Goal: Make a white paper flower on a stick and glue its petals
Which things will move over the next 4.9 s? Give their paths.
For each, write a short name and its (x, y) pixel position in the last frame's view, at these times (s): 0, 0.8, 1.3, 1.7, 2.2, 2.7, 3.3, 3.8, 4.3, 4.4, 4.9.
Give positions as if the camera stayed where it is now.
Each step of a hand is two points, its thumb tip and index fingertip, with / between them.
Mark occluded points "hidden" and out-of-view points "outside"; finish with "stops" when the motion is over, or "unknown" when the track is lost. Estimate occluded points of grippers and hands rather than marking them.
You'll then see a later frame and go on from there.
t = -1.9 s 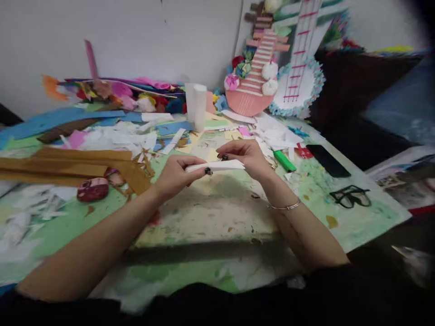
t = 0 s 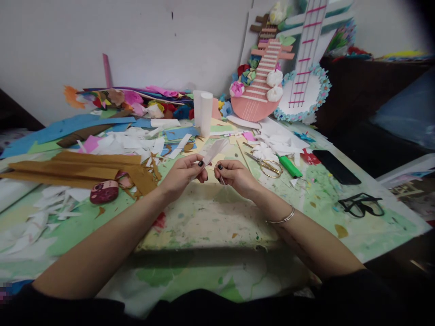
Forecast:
pleated white paper strip: (206, 159) (206, 159) (205, 159) (205, 158) (203, 157) (204, 159) (218, 182) (219, 178) (207, 160) (205, 158) (200, 153)
thin white string: (221, 177) (223, 182) (214, 166) (212, 169) (210, 167) (213, 169) (220, 177) (222, 175) (217, 167) (216, 167) (203, 169)
left hand: (209, 166)/(208, 166) (210, 162)/(206, 170) (210, 164)/(207, 169) (210, 161)/(205, 169) (206, 159)/(202, 165) (207, 163)/(205, 164) (220, 188)/(218, 189) (220, 183)/(218, 185) (210, 163)/(211, 173) (208, 160)/(209, 171) (203, 155)/(202, 165)
right hand: (216, 172)/(218, 178) (214, 176)/(219, 182) (217, 166)/(223, 177) (214, 173)/(217, 183) (216, 168)/(215, 175) (223, 172)/(221, 177) (221, 171)/(220, 176) (222, 170)/(223, 173) (226, 166)/(226, 171) (225, 168)/(226, 173) (233, 170)/(234, 176)

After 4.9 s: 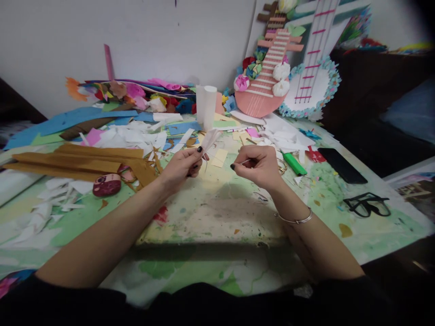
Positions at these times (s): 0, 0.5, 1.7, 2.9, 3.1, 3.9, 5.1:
pleated white paper strip: (203, 148) (212, 163) (208, 154) (206, 150) (208, 150) (212, 161) (213, 164)
thin white string: (207, 164) hidden (209, 166) (212, 164) (213, 165) (221, 159) (217, 168)
left hand: (206, 149)/(205, 160) (214, 166)/(208, 172) (209, 156)/(209, 154) (211, 152)/(210, 159) (212, 153)/(206, 160) (217, 160)/(215, 160) (216, 166)/(213, 167)
right hand: (237, 166)/(238, 171) (225, 173)/(227, 177) (217, 172)/(218, 178) (221, 163)/(220, 167) (221, 170)/(223, 177) (213, 165)/(220, 163) (212, 169)/(214, 174)

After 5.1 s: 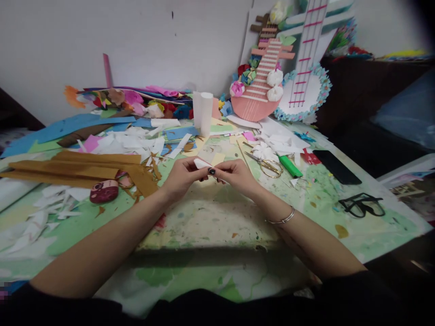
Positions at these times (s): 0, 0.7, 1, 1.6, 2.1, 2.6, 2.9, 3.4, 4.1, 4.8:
pleated white paper strip: (210, 168) (214, 171) (215, 171) (218, 176) (216, 178) (212, 179) (212, 182) (214, 188) (215, 181) (217, 172)
left hand: (213, 171)/(210, 171) (212, 169)/(211, 168) (212, 169)/(211, 168) (209, 171)/(218, 166) (211, 178)/(222, 167) (217, 188)/(222, 173) (219, 189)/(220, 181) (220, 195)/(215, 191) (210, 181)/(216, 181) (213, 165)/(208, 168)
right hand: (209, 173)/(211, 178) (217, 173)/(212, 174) (219, 174)/(212, 174) (216, 175)/(213, 178) (214, 175)/(212, 182) (218, 185)/(211, 184) (218, 184)/(215, 184) (215, 181)/(214, 178) (217, 172)/(216, 173) (222, 184)/(219, 175)

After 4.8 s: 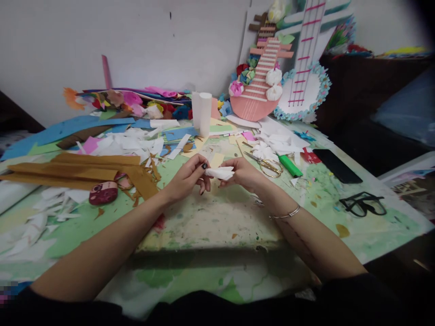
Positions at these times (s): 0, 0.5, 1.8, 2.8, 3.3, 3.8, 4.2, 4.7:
pleated white paper strip: (216, 172) (211, 185) stops
left hand: (212, 166)/(207, 168) (216, 173)/(211, 178) (214, 182)/(215, 183) (213, 181)/(212, 181) (216, 179)/(211, 181) (215, 173)/(207, 176) (207, 175)/(211, 178) (208, 175)/(212, 177)
right hand: (221, 185)/(218, 176) (218, 183)/(216, 183) (214, 190)/(217, 190) (211, 182)/(217, 183) (210, 170)/(217, 178) (216, 181)/(212, 177) (211, 175)/(212, 182) (214, 183)/(214, 188)

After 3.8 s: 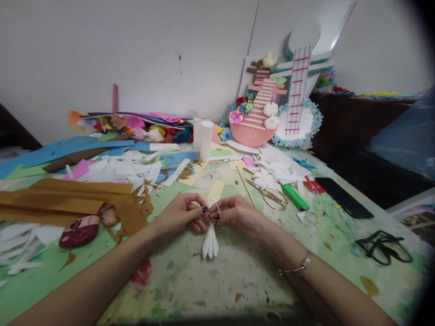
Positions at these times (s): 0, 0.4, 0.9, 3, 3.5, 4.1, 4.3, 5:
pleated white paper strip: (211, 228) (211, 228) (211, 228) (207, 229) (207, 224) (206, 220) stops
thin white string: (215, 207) (210, 217) (211, 210) (207, 217) (208, 215) (206, 212) (205, 212) (209, 211)
left hand: (214, 209)/(206, 210) (205, 210)/(209, 212) (207, 210)/(211, 212) (214, 221)/(206, 225) (212, 215)/(205, 221) (188, 216)/(179, 222) (188, 217)/(180, 221) (202, 213)/(202, 214)
right hand: (216, 220)/(211, 213) (210, 210)/(211, 219) (213, 219)/(213, 226) (206, 214)/(207, 219) (216, 212)/(214, 215) (222, 208)/(222, 211) (219, 209)/(220, 210) (206, 220)/(209, 210)

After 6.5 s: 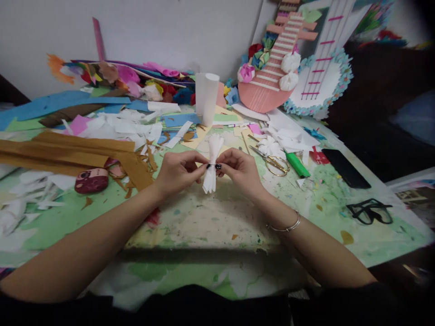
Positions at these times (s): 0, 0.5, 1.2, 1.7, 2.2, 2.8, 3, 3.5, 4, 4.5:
right hand: (215, 165)/(221, 164) (217, 165)/(221, 159) (220, 170)/(215, 168) (222, 170)/(216, 170) (218, 165)/(220, 168) (216, 166)/(220, 168) (214, 166)/(219, 167) (216, 166)/(220, 167) stops

